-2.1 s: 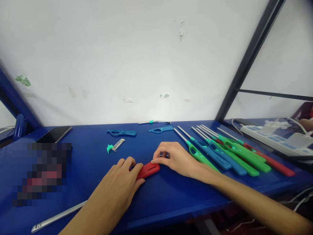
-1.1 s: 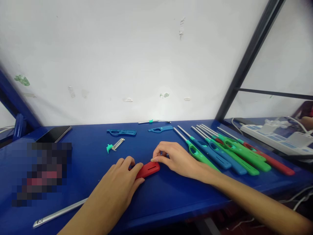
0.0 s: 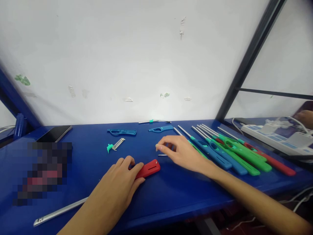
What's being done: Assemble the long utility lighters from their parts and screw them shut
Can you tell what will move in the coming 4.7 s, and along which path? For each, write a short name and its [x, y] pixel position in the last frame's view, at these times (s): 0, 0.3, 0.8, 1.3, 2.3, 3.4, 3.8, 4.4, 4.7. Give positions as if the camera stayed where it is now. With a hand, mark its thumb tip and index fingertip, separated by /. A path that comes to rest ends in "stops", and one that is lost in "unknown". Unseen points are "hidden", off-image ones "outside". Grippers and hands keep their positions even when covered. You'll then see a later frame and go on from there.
red utility lighter: [145, 170] [146, 170] [145, 170] [145, 170] [145, 169] [156, 175] stops
small purple-handled screwdriver: [166, 155] [171, 154] [165, 138] [168, 131] [175, 147] [177, 143] [174, 143] [170, 154] [169, 152]
tiny silver screw: [154, 163] [154, 163] [154, 163] [154, 163] [154, 163] [154, 163] [154, 163] [167, 167] [166, 166]
left hand: [139, 175]/[143, 169] [139, 175]/[143, 167] [138, 175]/[141, 171] [139, 174]/[142, 171] [139, 175]/[143, 167] [149, 178]/[154, 171] stops
right hand: [157, 146]/[157, 151] [172, 154]/[175, 155] [167, 136]/[165, 139] [171, 129]/[160, 130] [161, 136]/[170, 158] [161, 145]/[167, 136] [167, 141]/[163, 140] [167, 144]/[158, 143] [167, 144]/[159, 141]

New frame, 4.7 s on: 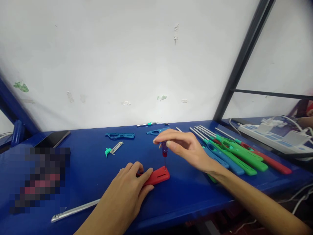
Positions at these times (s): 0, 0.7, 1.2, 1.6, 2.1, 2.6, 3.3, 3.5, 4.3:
red utility lighter: [155, 177] [152, 171] stops
small purple-handled screwdriver: [165, 155] [163, 150] stops
tiny silver screw: [165, 168] [162, 164] [162, 163] [161, 163] [161, 163] hidden hidden hidden hidden
left hand: [148, 182]/[153, 173] [147, 176]/[151, 167] [147, 176]/[152, 167] [147, 176]/[151, 169] [147, 176]/[151, 168] [146, 176]/[151, 165] stops
right hand: [163, 147]/[155, 144] [163, 144]/[158, 141] [165, 139]/[156, 138] [164, 140]/[157, 138] [164, 140]/[155, 138] [162, 144]/[157, 140] [163, 141]/[155, 139] [162, 142]/[156, 139] [161, 144]/[156, 140]

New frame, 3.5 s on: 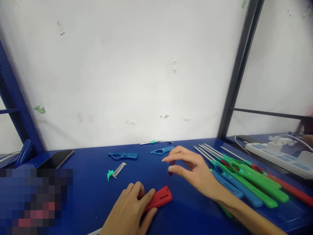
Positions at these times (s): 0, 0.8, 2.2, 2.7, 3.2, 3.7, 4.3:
red utility lighter: [157, 198] [157, 199] [157, 199] [166, 203] [183, 189] [187, 182] [194, 189]
small purple-handled screwdriver: [170, 174] [170, 176] [162, 169] [164, 175] stops
left hand: [152, 206]/[156, 192] [152, 205]/[156, 192] [149, 203]/[155, 190] [180, 233]/[191, 227] [169, 221]/[183, 213] [163, 219]/[173, 208] [164, 220]/[172, 206]
right hand: [169, 166]/[162, 162] [168, 168]/[162, 164] [168, 172]/[167, 172] [162, 192]/[151, 197] [164, 165]/[163, 174] [172, 167]/[173, 162] [178, 167]/[178, 160]

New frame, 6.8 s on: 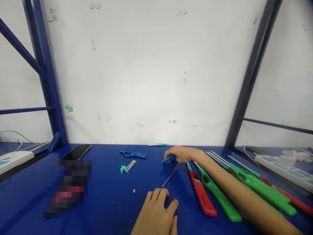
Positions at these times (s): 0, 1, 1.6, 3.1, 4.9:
blue lighter casing base: [134, 154] [134, 154] [134, 154] [156, 217] [168, 227]
metal nozzle tube with green collar and wires: [163, 144] [167, 141] [130, 174] [131, 175] hidden
left hand: [172, 213]/[177, 203] [175, 214]/[177, 203] [175, 215]/[177, 205] [120, 179]/[124, 177] unknown
right hand: [169, 163]/[166, 158] [170, 144]/[169, 139] [142, 170]/[141, 164] [169, 226]/[155, 209] [173, 234]/[165, 221]

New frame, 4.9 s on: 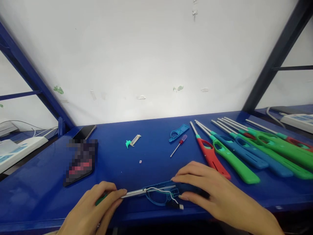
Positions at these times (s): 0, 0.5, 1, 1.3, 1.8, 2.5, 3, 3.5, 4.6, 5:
right hand: [179, 196]/[171, 185] [179, 195]/[171, 185] [180, 196]/[171, 184] [179, 198]/[169, 178] [170, 203]/[165, 189] [174, 191]/[171, 190] [177, 188]/[168, 188] [177, 191]/[173, 191] [179, 191]/[167, 188] [178, 190]/[169, 189]

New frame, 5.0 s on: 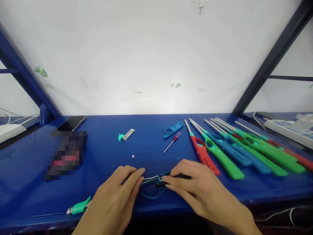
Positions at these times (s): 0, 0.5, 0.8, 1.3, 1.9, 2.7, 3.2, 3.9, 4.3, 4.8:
metal nozzle tube with green collar and wires: [115, 194] [115, 191] [115, 191] [118, 188] [114, 199] [115, 198] stops
green plastic trigger: [121, 137] [120, 141] [119, 144] [153, 187] [159, 187] [160, 187] [161, 187] stops
left hand: [138, 178]/[144, 170] [124, 147]/[120, 139] [112, 144]/[117, 144] [139, 186]/[151, 182] [140, 185]/[150, 185] [143, 183]/[153, 183] [145, 186]/[154, 184] [144, 184]/[154, 185] [142, 185]/[154, 186] [136, 189]/[155, 183]
right hand: [169, 185]/[161, 184] [169, 185]/[160, 184] [169, 185]/[160, 184] [168, 185]/[162, 183] [169, 184]/[166, 187] [169, 184]/[166, 187] [170, 183]/[168, 186] [169, 184]/[169, 189] stops

